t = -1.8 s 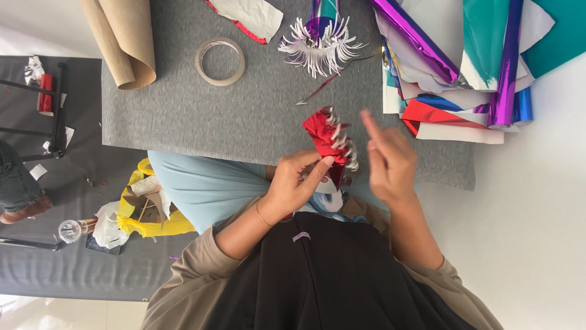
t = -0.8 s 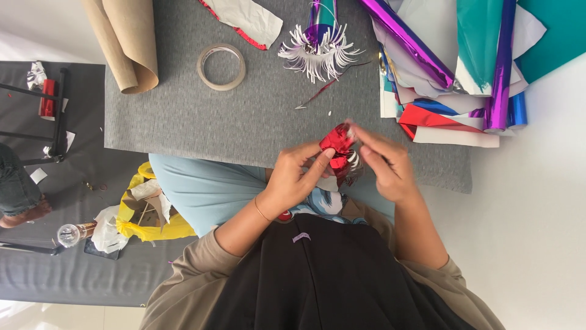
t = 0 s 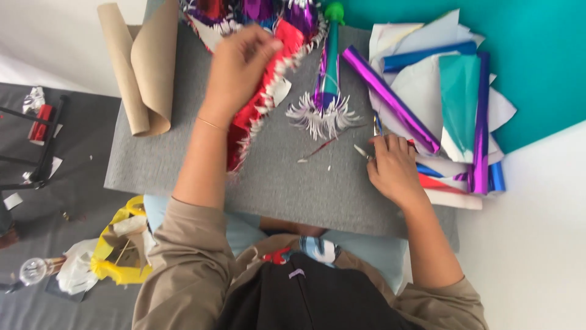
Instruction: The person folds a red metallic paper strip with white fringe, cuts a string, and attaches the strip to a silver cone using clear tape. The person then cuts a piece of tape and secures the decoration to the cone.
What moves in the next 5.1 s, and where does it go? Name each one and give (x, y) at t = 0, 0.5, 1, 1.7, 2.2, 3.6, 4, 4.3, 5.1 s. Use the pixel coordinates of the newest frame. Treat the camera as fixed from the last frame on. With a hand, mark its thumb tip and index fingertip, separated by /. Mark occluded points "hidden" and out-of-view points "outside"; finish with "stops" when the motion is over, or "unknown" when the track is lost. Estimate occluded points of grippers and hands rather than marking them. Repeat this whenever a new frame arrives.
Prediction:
red foil strip with white fringe: (263, 92) (282, 99) (276, 72) (306, 133) (298, 136) (312, 126) (314, 125) (320, 123) (305, 123)
foil cone horn with green cap: (328, 69) (328, 69) (319, 124) (320, 142) (320, 142) (336, 132) (335, 130) (335, 131) (342, 128)
left hand: (276, 46)/(273, 53) (290, 61)/(293, 57) (273, 43)/(281, 43) (318, 116)/(319, 101) (324, 113)/(313, 114) (336, 102)/(334, 108) (334, 101)/(332, 106) (334, 100)/(330, 108) (318, 114)/(321, 109)
right hand: (374, 162)/(374, 143) (337, 77)/(341, 72) (314, 141)/(336, 106) (342, 125)/(340, 123) (334, 126)/(339, 126) (354, 111)/(350, 114) (350, 109)/(348, 108) (355, 105)/(349, 111) (341, 108)/(344, 103)

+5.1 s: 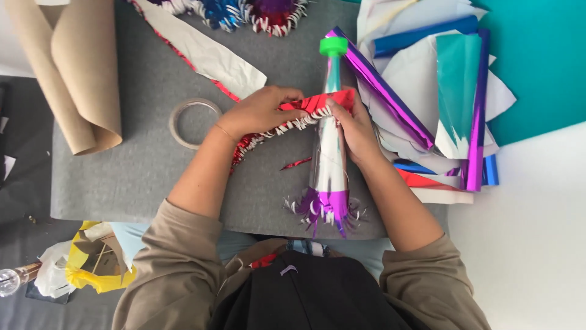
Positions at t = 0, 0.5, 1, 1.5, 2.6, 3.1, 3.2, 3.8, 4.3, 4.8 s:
red foil strip with white fringe: (288, 119) (287, 126) (282, 131) (262, 125) (250, 175) stops
foil cone horn with green cap: (331, 139) (321, 139) (310, 137) stops
roll of clear tape: (195, 123) (195, 123) (195, 123) (195, 123) (266, 235) (267, 224) (265, 221) (254, 234) (268, 227) (269, 220)
left hand: (302, 115)/(306, 105) (301, 111)/(303, 114) (296, 115)/(298, 110) (173, 116)/(165, 107) (236, 232)/(236, 231) (242, 210)/(237, 201) (248, 205)/(242, 191) (271, 214)/(267, 206) (250, 208)/(254, 200) (251, 206)/(250, 193)
right hand: (330, 102)/(334, 94) (334, 115)/(340, 80) (322, 121)/(330, 79) (337, 94)/(332, 77) (286, 262)/(279, 239) (279, 263)/(277, 254) (275, 265)/(275, 255) (263, 275)/(258, 267) (269, 269)/(268, 262) (275, 266)/(264, 258)

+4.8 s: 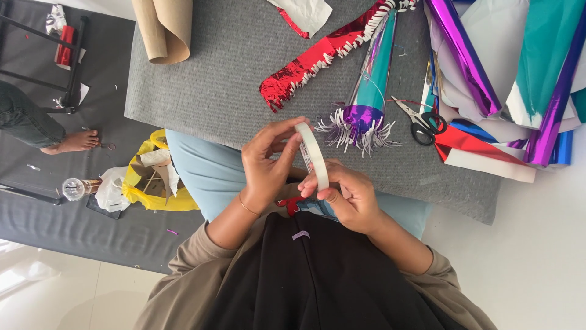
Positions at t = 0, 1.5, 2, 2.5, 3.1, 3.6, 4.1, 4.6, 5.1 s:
roll of clear tape: (312, 157) (314, 161) (313, 168) (308, 184) (306, 165) (301, 166) (300, 168) (294, 164) (298, 171)
left hand: (299, 135)/(300, 120) (304, 149)/(310, 143) (305, 147)/(312, 141) (309, 164)/(324, 164) (326, 169)/(300, 179) (319, 162)/(295, 174) (310, 156)/(286, 173) (307, 153)/(285, 172) (305, 154)/(288, 171)
right hand: (316, 192)/(305, 187) (342, 179)/(326, 167) (340, 178)/(332, 167) (330, 197)/(321, 195) (327, 176)/(320, 173) (324, 176)/(314, 171) (325, 174)/(317, 157) (318, 164)/(317, 167) (318, 169)/(316, 170)

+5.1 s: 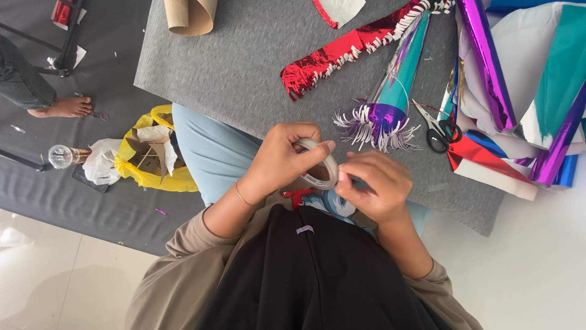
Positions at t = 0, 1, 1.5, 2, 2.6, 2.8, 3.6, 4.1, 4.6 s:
roll of clear tape: (317, 164) (320, 161) (333, 172) (439, 206) (449, 183) (451, 184) (448, 186) (455, 175) (436, 176)
black-handled scissors: (436, 128) (436, 128) (436, 128) (440, 125) (479, 196) (474, 197) (473, 192) (468, 180) (498, 179)
left hand: (329, 148)/(308, 163) (309, 118)/(327, 133) (334, 152)/(337, 147) (425, 211)/(441, 186) (438, 187)/(452, 160) (438, 190)/(455, 164) (437, 194)/(456, 164) (427, 185)/(458, 128) (433, 165)/(476, 106)
right hand: (341, 166)/(338, 166) (359, 142)/(349, 142) (350, 148)/(348, 127) (442, 146)/(446, 135) (475, 219)/(487, 184) (475, 225)/(478, 191) (472, 211)/(471, 183) (464, 200)/(482, 184) (445, 165)/(440, 151)

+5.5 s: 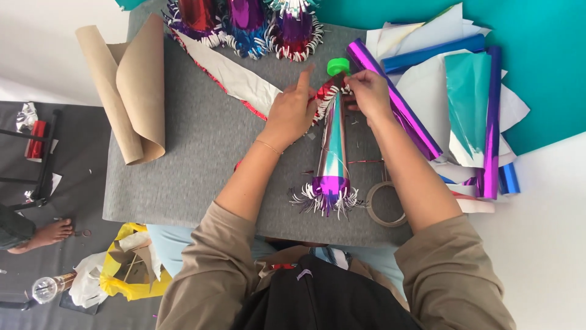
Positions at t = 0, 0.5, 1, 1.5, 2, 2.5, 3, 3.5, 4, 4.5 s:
red foil strip with white fringe: (325, 94) (268, 143) (276, 121) (276, 116) (281, 111) (290, 111) stops
foil cone horn with green cap: (332, 142) (332, 142) (330, 145) (330, 138) (335, 141) (341, 131) (345, 129) stops
left hand: (314, 103)/(312, 67) (328, 110)/(325, 76) (338, 107)/(323, 80) (340, 107)/(330, 69) (336, 117)/(332, 59) (343, 144)/(349, 69) (341, 142)/(350, 73) (342, 141)/(353, 75) (341, 136)/(338, 66) (346, 125)/(341, 64)
right hand: (347, 79)/(349, 80) (355, 105)/(356, 101) (351, 116)/(345, 111) (352, 104)/(352, 89) (353, 118)/(357, 99) (357, 119)/(365, 100) (386, 85)/(386, 71) (368, 72)/(367, 70) (394, 90)/(403, 79) (359, 113)/(389, 86)

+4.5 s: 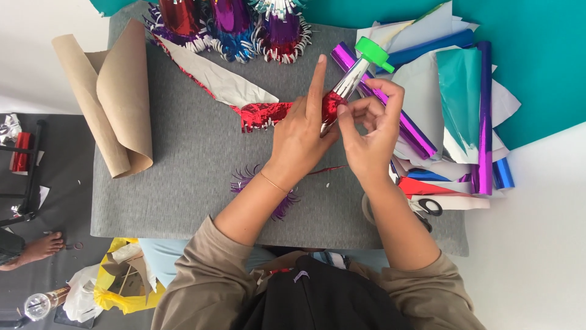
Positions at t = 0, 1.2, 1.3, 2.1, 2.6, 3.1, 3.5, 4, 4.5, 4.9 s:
red foil strip with white fringe: (275, 113) (277, 110) (277, 110) (298, 110) (304, 103) (305, 93) (304, 89) (302, 88) (284, 95) (283, 96)
foil cone horn with green cap: (324, 126) (326, 131) (329, 133) (341, 130) (343, 129) (341, 127) (341, 125) (343, 122) (341, 118) (337, 117)
left hand: (330, 125)/(320, 63) (341, 130)/(325, 92) (347, 132)/(330, 91) (351, 133)/(342, 79) (353, 131)/(351, 97) (350, 128)/(349, 97) (350, 129)/(354, 99) (346, 130)/(345, 98) (346, 129)/(342, 105) (344, 130)/(336, 117)
right hand: (342, 112)/(369, 84) (338, 108)/(384, 85) (341, 107)/(387, 85) (353, 107)/(400, 85) (359, 107)/(408, 77) (368, 104)/(371, 100) (366, 100)/(370, 100) (359, 101)/(366, 100) (349, 106)/(361, 103) (345, 110)/(352, 102)

